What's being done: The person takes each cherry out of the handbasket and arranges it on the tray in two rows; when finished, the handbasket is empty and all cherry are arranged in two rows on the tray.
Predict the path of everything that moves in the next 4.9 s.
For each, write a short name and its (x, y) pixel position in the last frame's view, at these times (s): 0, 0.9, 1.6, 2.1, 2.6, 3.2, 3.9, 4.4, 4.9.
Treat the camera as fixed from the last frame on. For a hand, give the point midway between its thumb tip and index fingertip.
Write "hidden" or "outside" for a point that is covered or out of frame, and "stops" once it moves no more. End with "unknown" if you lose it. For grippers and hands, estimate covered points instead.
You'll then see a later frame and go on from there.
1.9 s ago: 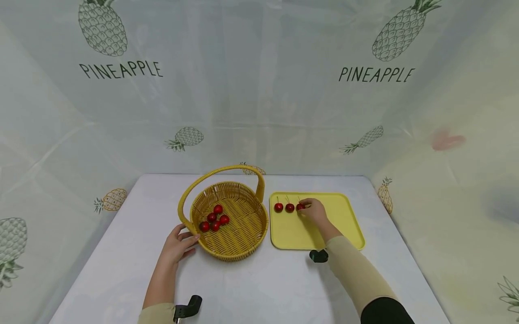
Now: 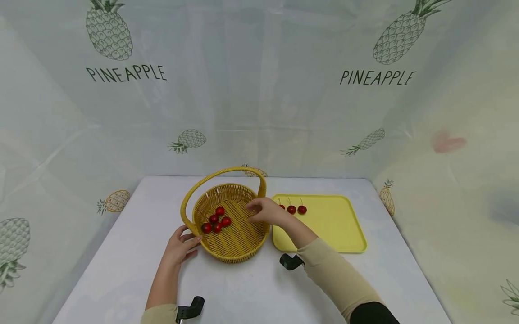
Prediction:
red cherry: (226, 221) (226, 221) (224, 222) (224, 222) (228, 219) (235, 215) (250, 210) (266, 209) (283, 209)
right hand: (245, 218) (226, 223) (223, 225) (220, 228) (223, 224) (231, 218) (247, 213) (265, 212) (283, 212)

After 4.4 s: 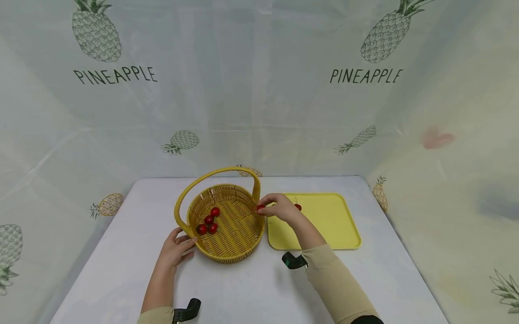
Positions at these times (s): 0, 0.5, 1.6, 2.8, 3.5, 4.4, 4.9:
red cherry: (259, 209) (277, 208) (300, 207) (312, 204) stops
right hand: (258, 211) (277, 210) (302, 209) (312, 205) (310, 207) stops

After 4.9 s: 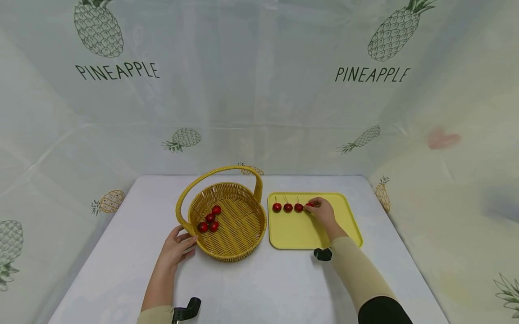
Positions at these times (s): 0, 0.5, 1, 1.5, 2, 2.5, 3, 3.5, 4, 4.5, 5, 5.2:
right hand: (310, 207) (311, 207) (310, 208) (310, 208) (313, 205) (299, 202) (274, 209) (249, 215) (231, 221) (219, 226) (214, 231) (212, 232)

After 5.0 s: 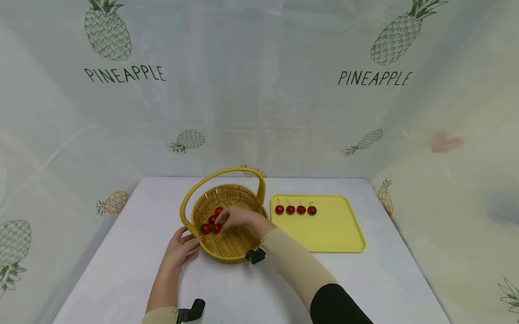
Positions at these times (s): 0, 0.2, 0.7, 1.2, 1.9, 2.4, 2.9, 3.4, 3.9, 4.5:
red cherry: (217, 229) (217, 229) (216, 229) (216, 230) (217, 231) (210, 236) (209, 235) (209, 235) (217, 231) (233, 225)
right hand: (217, 232) (215, 233) (214, 235) (214, 236) (216, 235) (216, 236) (207, 242) (206, 244) (213, 237) (230, 231)

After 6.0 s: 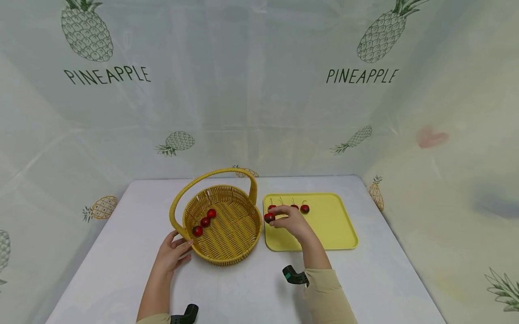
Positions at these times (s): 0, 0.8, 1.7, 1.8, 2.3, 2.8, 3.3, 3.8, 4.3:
right hand: (270, 220) (275, 223) (275, 227) (275, 227) (275, 228) (276, 228) (276, 227) (263, 217) (235, 222)

